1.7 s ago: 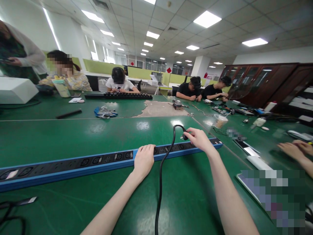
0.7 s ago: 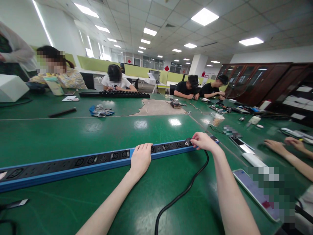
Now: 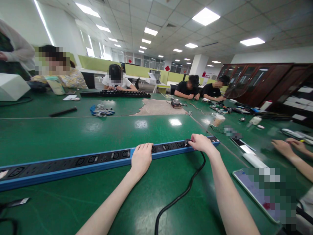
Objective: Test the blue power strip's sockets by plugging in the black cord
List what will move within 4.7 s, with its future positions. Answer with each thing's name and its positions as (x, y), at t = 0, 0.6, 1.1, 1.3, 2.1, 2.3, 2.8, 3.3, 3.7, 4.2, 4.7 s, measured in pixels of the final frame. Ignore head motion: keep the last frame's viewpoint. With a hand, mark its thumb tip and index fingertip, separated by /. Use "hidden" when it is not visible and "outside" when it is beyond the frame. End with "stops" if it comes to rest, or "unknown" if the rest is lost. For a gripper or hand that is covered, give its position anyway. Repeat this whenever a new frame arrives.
black power cord with plug: (191, 181) (192, 182) (190, 185) (190, 186) (189, 186) (188, 187) (190, 185) (187, 180) (196, 181) (202, 184) (202, 185)
right hand: (190, 141)/(193, 142) (186, 141)/(190, 144) (184, 140)/(189, 143) (184, 141)/(189, 144) (184, 141)/(189, 143) (184, 141)/(189, 143) (185, 141)/(190, 143) (199, 135)/(200, 139) (212, 133)/(212, 134) (208, 137)/(211, 138) (204, 138)/(207, 138)

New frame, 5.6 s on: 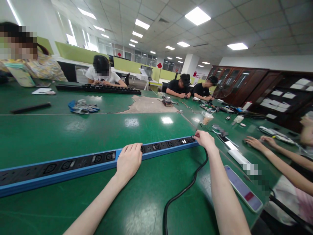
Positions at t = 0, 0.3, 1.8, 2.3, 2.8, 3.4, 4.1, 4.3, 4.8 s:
black power cord with plug: (194, 181) (194, 180) (192, 181) (193, 181) (192, 181) (191, 181) (192, 181) (192, 181) (185, 175)
left hand: (140, 151)/(144, 145) (140, 151)/(144, 145) (140, 151)/(143, 145) (140, 151)/(144, 145) (145, 151)/(149, 144) (175, 150)/(175, 138) (175, 149)/(176, 138) (176, 150)/(181, 139) (176, 151)/(182, 141)
right hand: (194, 137)/(196, 137) (194, 137)/(196, 137) (192, 138)/(195, 137) (192, 139)/(195, 138) (192, 138)/(195, 138) (193, 137)/(195, 138) (193, 137)/(195, 138) (194, 136)/(196, 138) (205, 129)/(203, 128)

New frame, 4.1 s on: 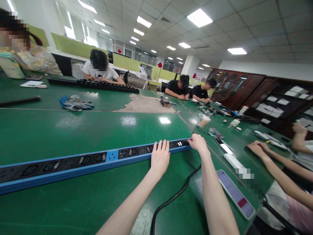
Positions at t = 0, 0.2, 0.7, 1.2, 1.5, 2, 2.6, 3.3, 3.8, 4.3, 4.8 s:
black power cord with plug: (185, 185) (186, 186) (179, 179) (172, 181) (182, 184) (190, 185) stops
left hand: (169, 152)/(171, 140) (171, 153)/(176, 142) stops
right hand: (189, 140)/(191, 141) (190, 139)/(192, 141) (201, 132)/(200, 131) (198, 142)/(195, 136) (200, 137)/(198, 136) (195, 140)/(197, 139) (193, 140)/(195, 140) stops

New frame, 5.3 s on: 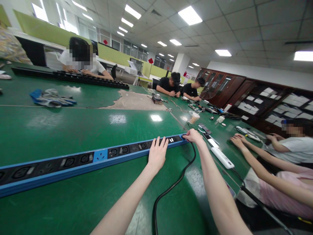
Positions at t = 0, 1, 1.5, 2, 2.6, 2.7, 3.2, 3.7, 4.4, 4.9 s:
black power cord with plug: (181, 178) (183, 173) (170, 176) (164, 176) (176, 170) (179, 170) stops
right hand: (185, 137)/(187, 138) (196, 127)/(197, 126) (190, 130)/(189, 131) (189, 136)/(189, 135) (191, 130)/(193, 131) (191, 129)/(192, 130) (189, 130)/(189, 130) (187, 130)/(190, 131) (186, 130)/(188, 132) (187, 133)/(189, 132)

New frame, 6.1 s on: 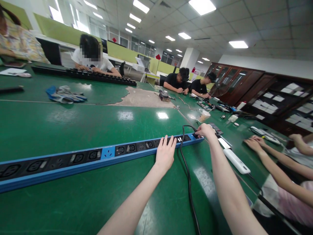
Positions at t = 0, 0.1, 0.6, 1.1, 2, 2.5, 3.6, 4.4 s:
right hand: (197, 134)/(198, 132) (197, 134)/(198, 132) (197, 134)/(199, 133) (196, 133)/(199, 134) (196, 132)/(200, 133) (198, 130)/(201, 131) (203, 131)/(206, 132) (203, 132)/(204, 132)

